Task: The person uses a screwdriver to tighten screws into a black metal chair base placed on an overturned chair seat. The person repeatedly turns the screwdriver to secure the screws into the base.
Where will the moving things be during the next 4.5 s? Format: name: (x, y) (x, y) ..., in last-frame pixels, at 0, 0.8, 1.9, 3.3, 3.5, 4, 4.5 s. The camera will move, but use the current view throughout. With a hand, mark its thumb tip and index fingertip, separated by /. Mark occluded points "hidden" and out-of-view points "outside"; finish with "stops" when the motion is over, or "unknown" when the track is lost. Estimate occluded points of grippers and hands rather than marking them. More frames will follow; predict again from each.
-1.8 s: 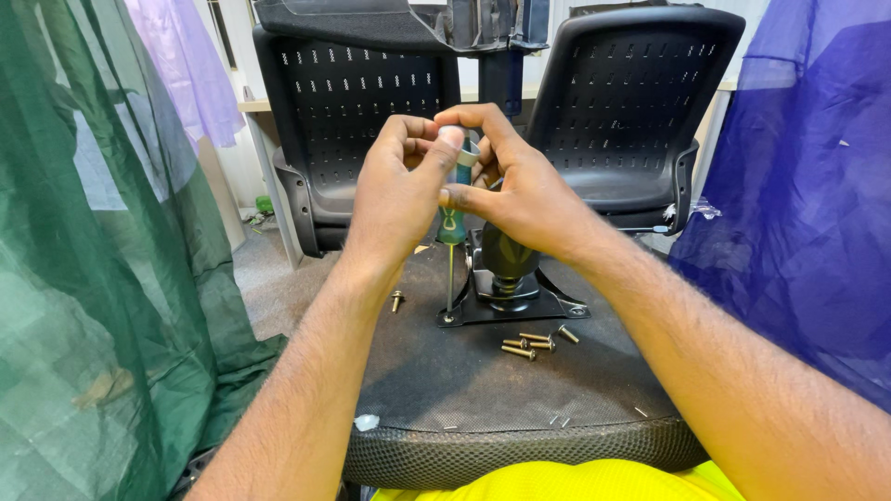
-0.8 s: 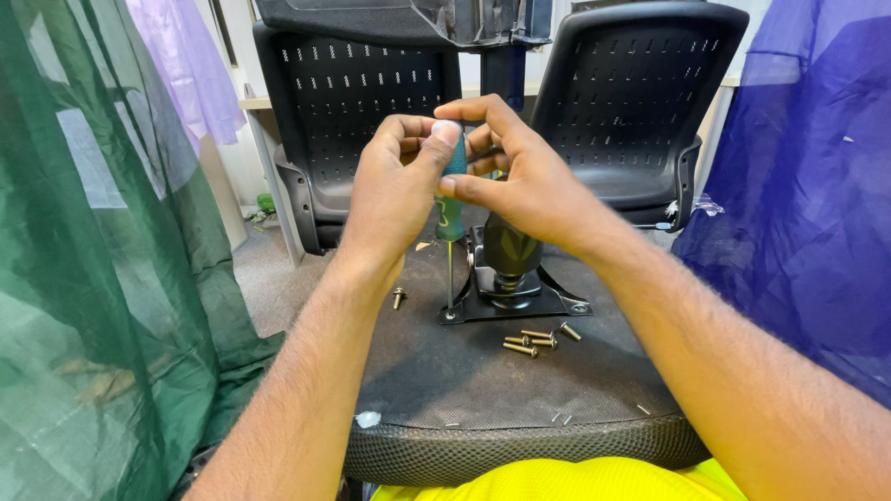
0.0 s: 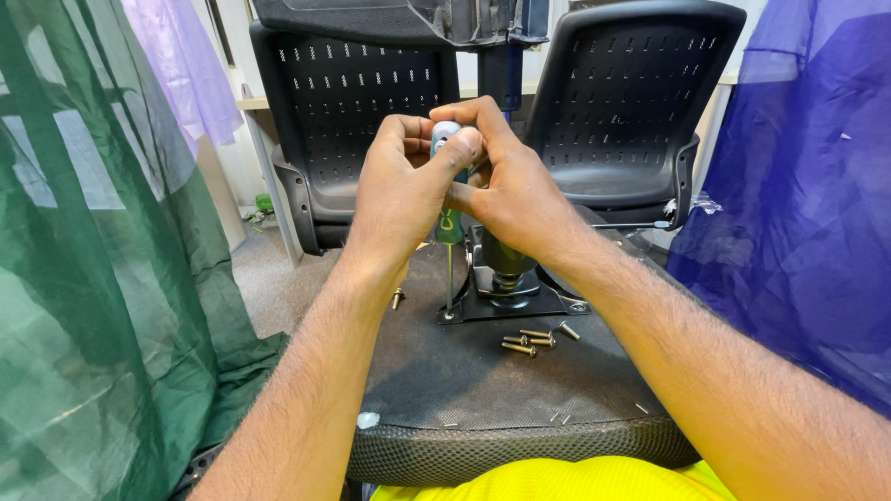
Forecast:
left hand: (469, 132)/(446, 131) (484, 135)/(443, 124) (475, 147)/(436, 130) (452, 147)/(461, 138) (449, 145)/(469, 131) (472, 136)/(452, 136) (440, 128)/(468, 129)
right hand: (434, 193)/(443, 126) (444, 186)/(443, 119) (433, 188)/(443, 125) (455, 192)/(438, 124) (453, 189)/(426, 132) (430, 195)/(442, 132) (452, 185)/(424, 127)

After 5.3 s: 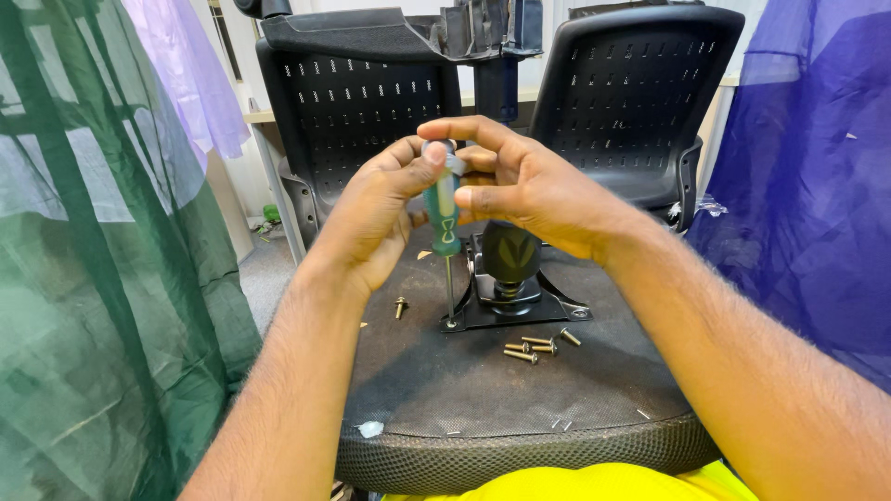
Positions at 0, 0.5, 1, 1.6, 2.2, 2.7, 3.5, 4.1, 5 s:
left hand: (438, 142)/(452, 145) (472, 148)/(445, 142) (459, 136)/(447, 135) (459, 130)/(440, 131) (456, 146)/(466, 140) (469, 143)/(436, 147) (418, 116)/(447, 144) (446, 132)/(468, 145) (451, 135)/(459, 148)
right hand: (452, 203)/(423, 136) (450, 201)/(432, 146) (434, 208)/(426, 140) (439, 196)/(431, 141) (442, 200)/(432, 143) (432, 200)/(446, 133) (433, 198)/(435, 128) (451, 198)/(430, 127) (447, 197)/(432, 137)

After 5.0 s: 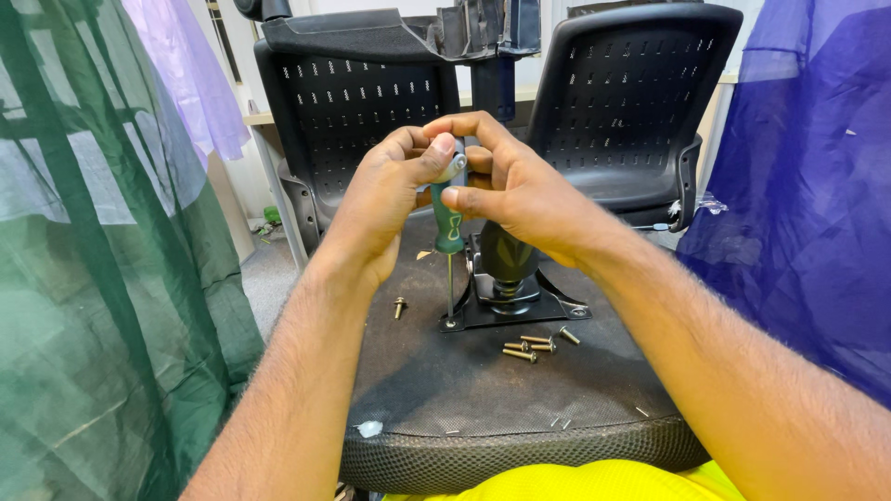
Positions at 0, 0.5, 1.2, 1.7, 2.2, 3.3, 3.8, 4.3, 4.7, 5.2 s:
green and grey screwdriver: (448, 224) (450, 225) (446, 225) (447, 227) (445, 224) (460, 218) (585, 206) (621, 222) (630, 206) (693, 134)
silver metal screw: (536, 338) (536, 338) (536, 338) (536, 338) (536, 338) (536, 338) (536, 338) (545, 345) (568, 307) (568, 270)
left hand: (447, 136)/(455, 149) (475, 145)/(448, 142) (436, 138)/(461, 137) (477, 150)/(453, 145) (433, 139)/(465, 142) (441, 152)/(465, 152) (521, 325)/(525, 315) (543, 349)/(545, 337) (560, 310)/(560, 304) (568, 277)/(558, 270)
right hand: (444, 198)/(428, 138) (437, 192)/(443, 129) (452, 197)/(424, 133) (433, 196)/(440, 137) (462, 197)/(431, 136) (457, 196)/(456, 131) (588, 177)/(604, 106) (621, 192)/(651, 121) (640, 165)/(679, 97) (744, 84)/(777, 35)

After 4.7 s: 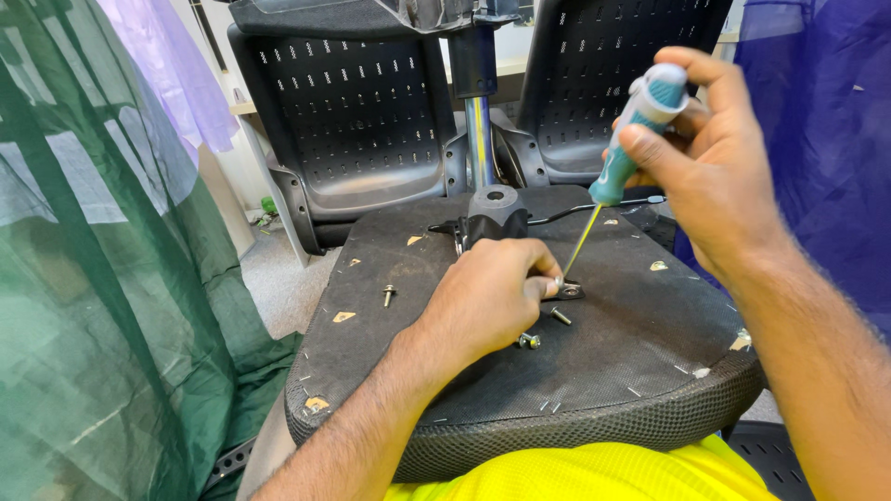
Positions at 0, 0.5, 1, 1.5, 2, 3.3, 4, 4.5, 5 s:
green and grey screwdriver: (614, 175) (676, 94) (660, 109) (627, 139) (608, 161) (580, 169) (570, 170) (574, 170) (580, 166)
silver metal screw: (557, 284) (555, 246) (559, 253) (586, 268) hidden (576, 291) stops
left hand: (549, 287)/(549, 281) (555, 253)/(545, 247) (556, 259)/(549, 253) (588, 272)/(584, 245) (561, 279)/(566, 239) (588, 104)/(556, 86) (559, 103)/(576, 89) (577, 109)/(574, 113) (580, 105)/(567, 105)
right hand: (623, 132)/(659, 57) (727, 36)/outside (695, 54)/outside (639, 98)/(671, 2) (612, 127)/(642, 39) (557, 147)/(581, 49) (577, 142)/(559, 58) (562, 149)/(566, 51) (572, 143)/(577, 42)

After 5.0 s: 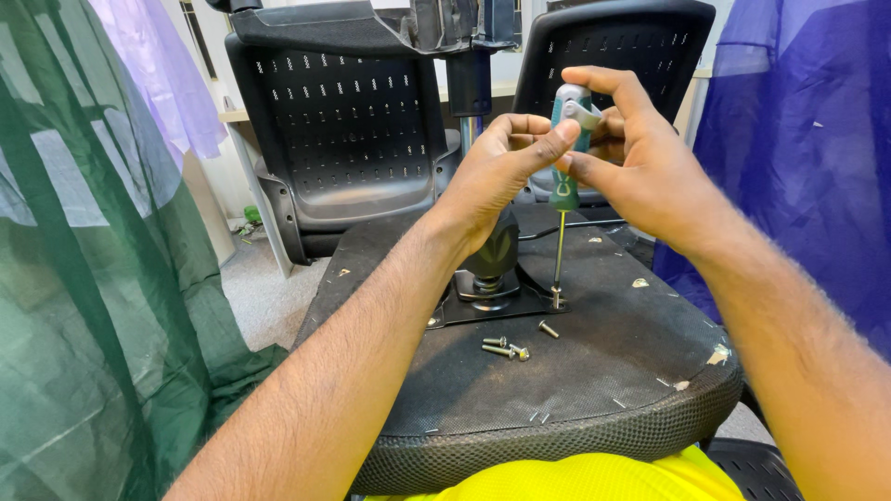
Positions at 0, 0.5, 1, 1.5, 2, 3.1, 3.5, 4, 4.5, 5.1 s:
left hand: (566, 128)/(555, 129) (563, 136)/(573, 128) (563, 135)/(553, 134) (550, 129)/(561, 124) (566, 138)/(567, 138) (553, 133)/(566, 134) (572, 140)/(560, 136) (572, 138)/(572, 134) (600, 136)/(576, 116) (554, 146)/(559, 143)
right hand: (558, 162)/(564, 72) (560, 171)/(562, 77) (549, 164)/(553, 83) (558, 165)/(556, 81) (546, 185)/(556, 85) (562, 161)/(551, 84) (552, 165)/(554, 84) (568, 161)/(558, 88) (579, 160)/(571, 80) (565, 165)/(553, 79)

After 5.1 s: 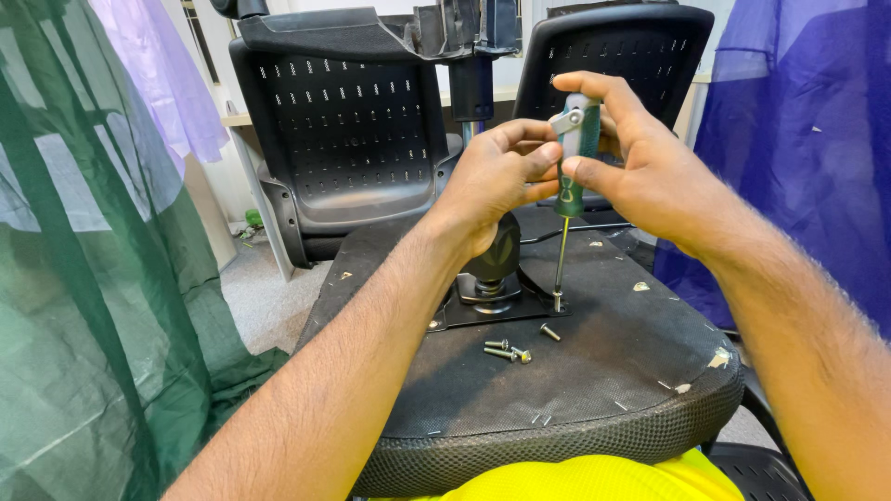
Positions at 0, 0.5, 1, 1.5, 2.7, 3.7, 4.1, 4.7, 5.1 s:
green and grey screwdriver: (571, 191) (551, 190) (549, 191) (556, 192) (546, 191) (564, 190) stops
left hand: (556, 149)/(561, 146) (534, 120)/(526, 118) (541, 139)/(520, 108) (574, 136)/(523, 94) (550, 139)/(524, 90) (569, 145)/(542, 101) (596, 149)/(532, 94) (578, 144)/(532, 95) (590, 142)/(527, 84)
right hand: (566, 168)/(555, 84) (532, 168)/(538, 84) (550, 170)/(536, 89) (540, 182)/(561, 88) (564, 163)/(561, 77) (575, 167)/(557, 87) (568, 168)/(585, 90) (565, 169)/(561, 86) (553, 175)/(574, 87)

